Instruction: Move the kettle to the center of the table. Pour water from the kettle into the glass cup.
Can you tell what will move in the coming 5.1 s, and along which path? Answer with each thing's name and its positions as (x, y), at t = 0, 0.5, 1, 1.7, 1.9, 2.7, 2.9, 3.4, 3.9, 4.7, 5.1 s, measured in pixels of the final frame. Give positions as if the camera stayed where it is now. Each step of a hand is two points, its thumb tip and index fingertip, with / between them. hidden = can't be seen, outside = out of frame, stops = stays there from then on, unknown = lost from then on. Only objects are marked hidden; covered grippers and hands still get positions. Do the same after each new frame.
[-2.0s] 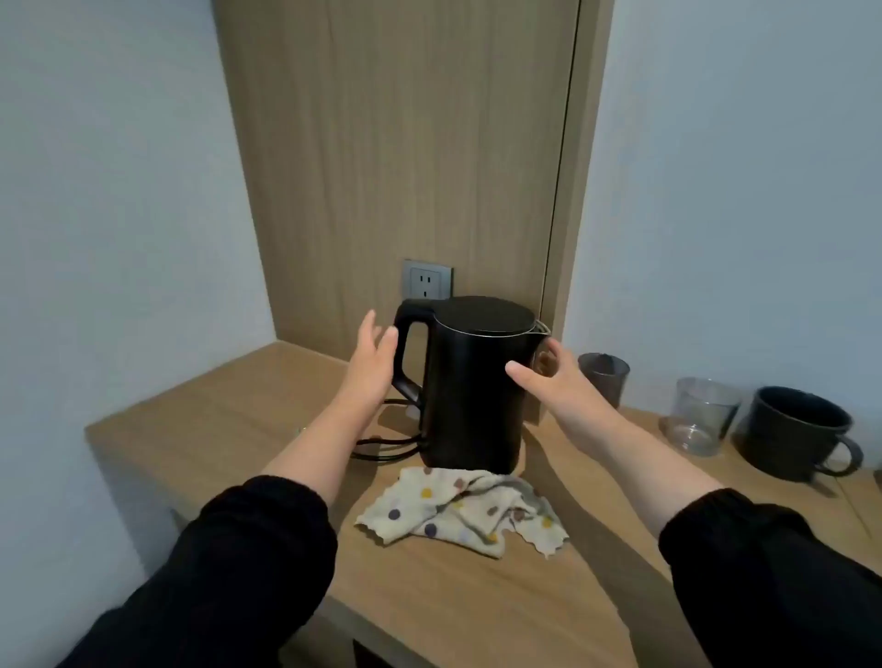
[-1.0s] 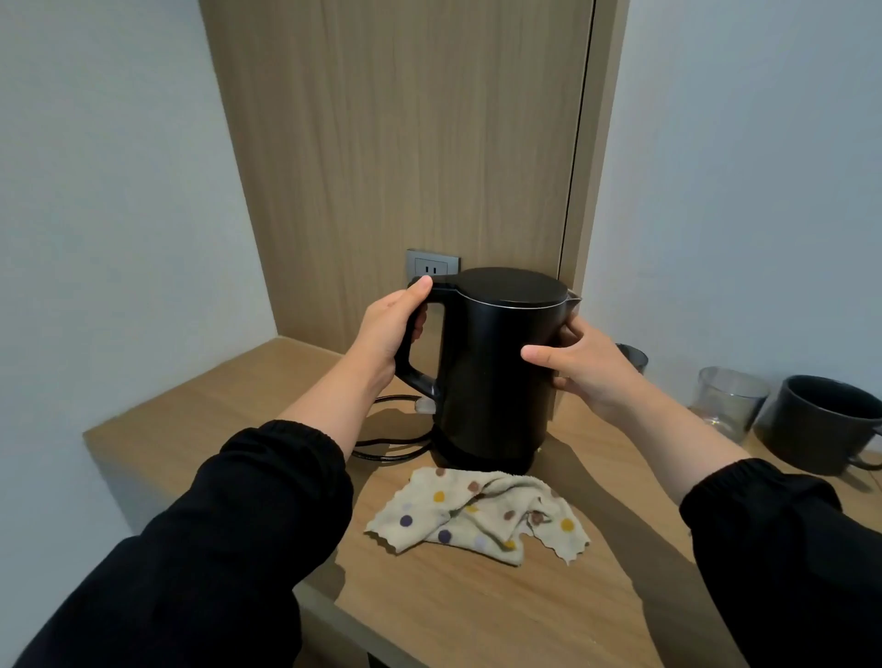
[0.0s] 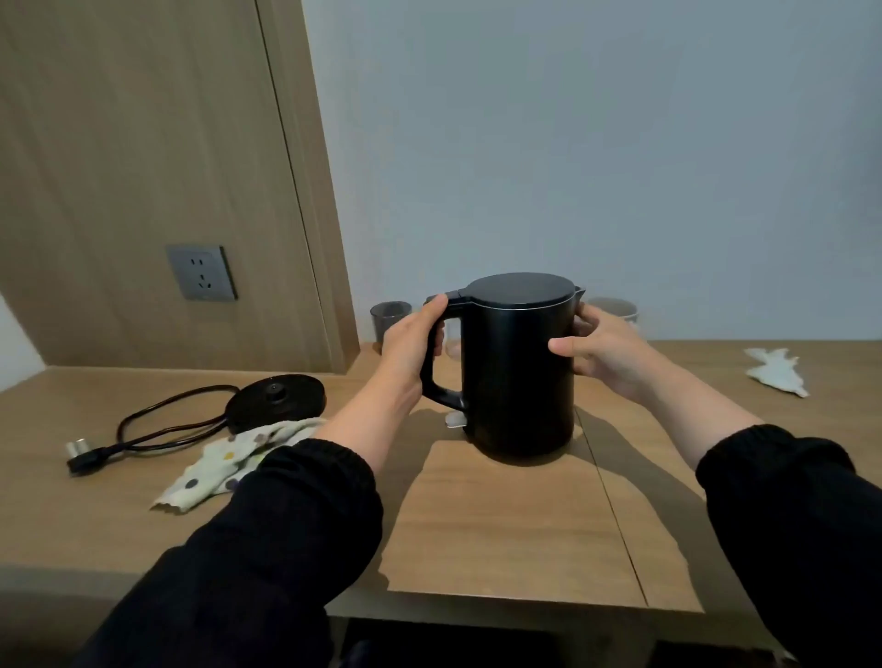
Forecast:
black electric kettle: (518, 365) (528, 357) (523, 362) (542, 365) (544, 364) (524, 349) stops
smoky gray glass cup: (390, 325) (390, 325) (390, 325) (390, 325) (390, 325) (390, 325) (390, 325) (394, 327) (426, 335) (438, 393) (435, 392)
left hand: (446, 301)/(448, 322) (454, 334)/(476, 344) (490, 381)/(515, 359) (550, 380)/(514, 329) (547, 376)/(506, 326) (426, 334)/(397, 318) (405, 336)/(365, 326) (415, 327)/(376, 321) (448, 332)/(407, 321) (450, 407)/(429, 370) (446, 404)/(428, 366)
right hand: (544, 349)/(544, 307) (573, 342)/(573, 325) (548, 282)/(551, 335) (598, 322)/(598, 348) (607, 305)/(622, 340) (597, 277)/(611, 315) (599, 277)/(611, 317) (602, 278)/(608, 317) (603, 278)/(613, 315) (602, 271)/(614, 310) (592, 254)/(613, 292)

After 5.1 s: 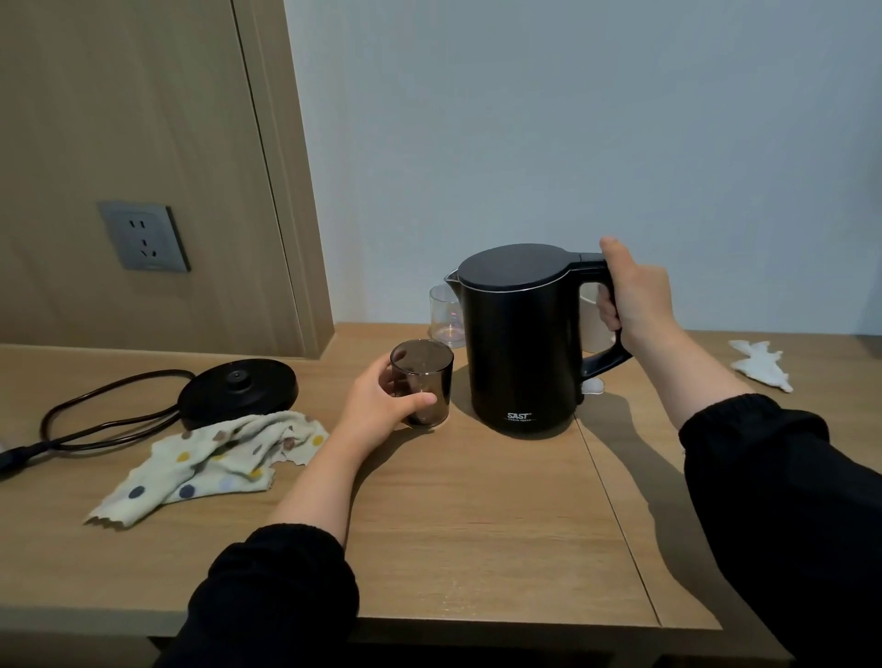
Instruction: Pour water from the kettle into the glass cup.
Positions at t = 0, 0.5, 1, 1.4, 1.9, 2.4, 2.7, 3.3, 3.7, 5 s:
right hand: (603, 238)/(623, 281) (601, 226)/(628, 268) (597, 224)/(626, 262) (595, 222)/(624, 261) (589, 220)/(620, 256) (582, 217)/(614, 251) (580, 215)/(614, 250) stops

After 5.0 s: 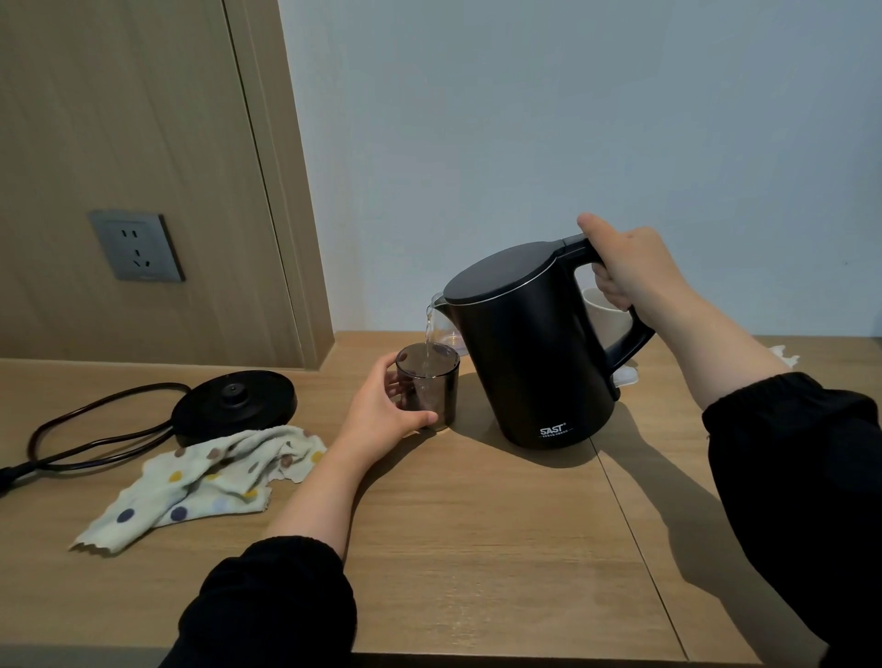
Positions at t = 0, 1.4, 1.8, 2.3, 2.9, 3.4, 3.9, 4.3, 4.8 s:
right hand: (581, 220)/(623, 249) (573, 216)/(616, 244) (570, 214)/(614, 244) stops

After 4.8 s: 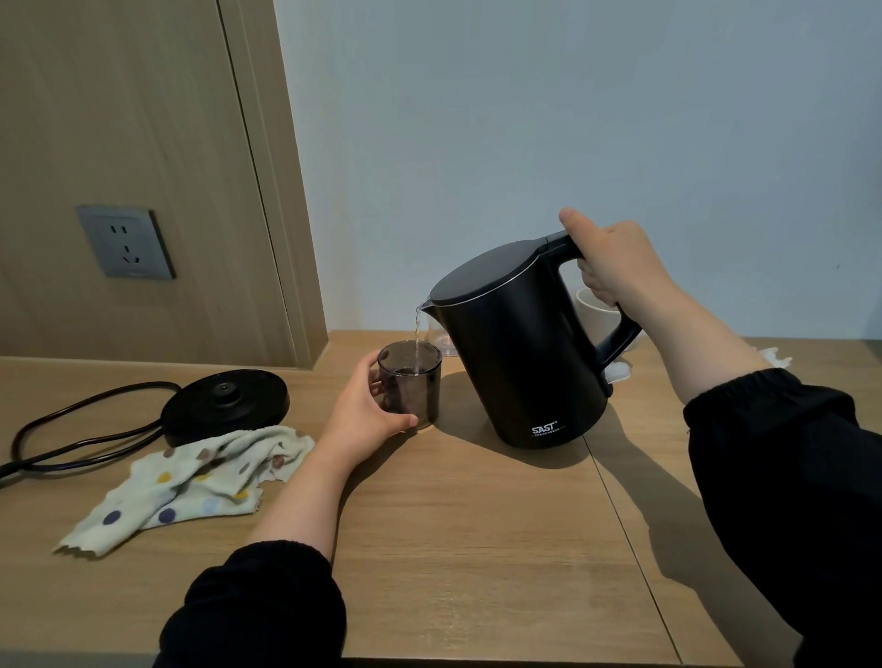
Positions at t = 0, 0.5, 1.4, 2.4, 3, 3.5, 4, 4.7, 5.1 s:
right hand: (562, 214)/(608, 247) (557, 212)/(603, 246) (555, 214)/(600, 245) (551, 211)/(596, 243) (550, 210)/(594, 241) (553, 211)/(595, 242) (551, 210)/(594, 241) stops

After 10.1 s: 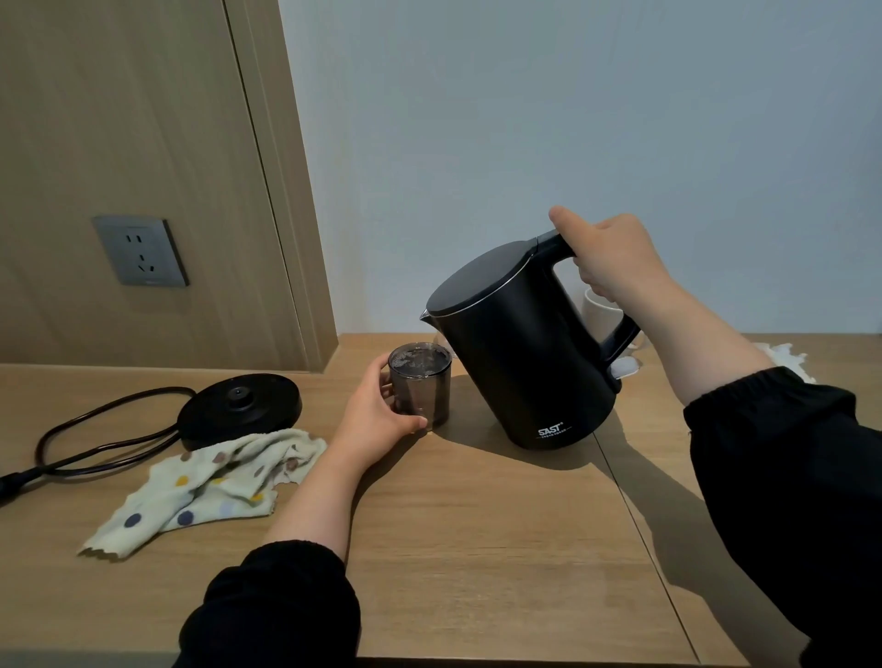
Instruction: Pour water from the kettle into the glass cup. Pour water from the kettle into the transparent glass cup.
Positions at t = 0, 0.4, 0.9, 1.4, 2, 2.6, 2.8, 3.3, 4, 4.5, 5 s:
black electric kettle: (522, 346) (519, 348) (536, 358) (534, 357) (540, 356) (540, 357) (540, 358) (540, 357) (546, 357) stops
smoky gray glass cup: (420, 386) (420, 385) (421, 385) (420, 385) (413, 379) (394, 340) (396, 332) (399, 325) stops
clear glass cup: (442, 337) (442, 337) (442, 337) (442, 337) (442, 337) (442, 337) (442, 337) (442, 337) (442, 337) (455, 323) (456, 334)
left hand: (430, 421)/(398, 353) (429, 420)/(397, 353) (430, 420)/(396, 353) (447, 405)/(398, 351) (440, 388)/(388, 346) (421, 342)/(371, 314) (421, 337)/(374, 311) (424, 329)/(376, 307) (476, 347)/(432, 301) (468, 317)/(436, 302) (482, 336)/(434, 304)
right hand: (551, 213)/(602, 241) (583, 230)/(624, 268) (634, 264)/(645, 308) (636, 270)/(653, 308) (638, 264)/(643, 332) (638, 267)/(642, 333) (638, 267)/(644, 333) (637, 267)/(647, 328) (648, 267)/(658, 323) (654, 269)/(656, 315) (655, 268)/(656, 312)

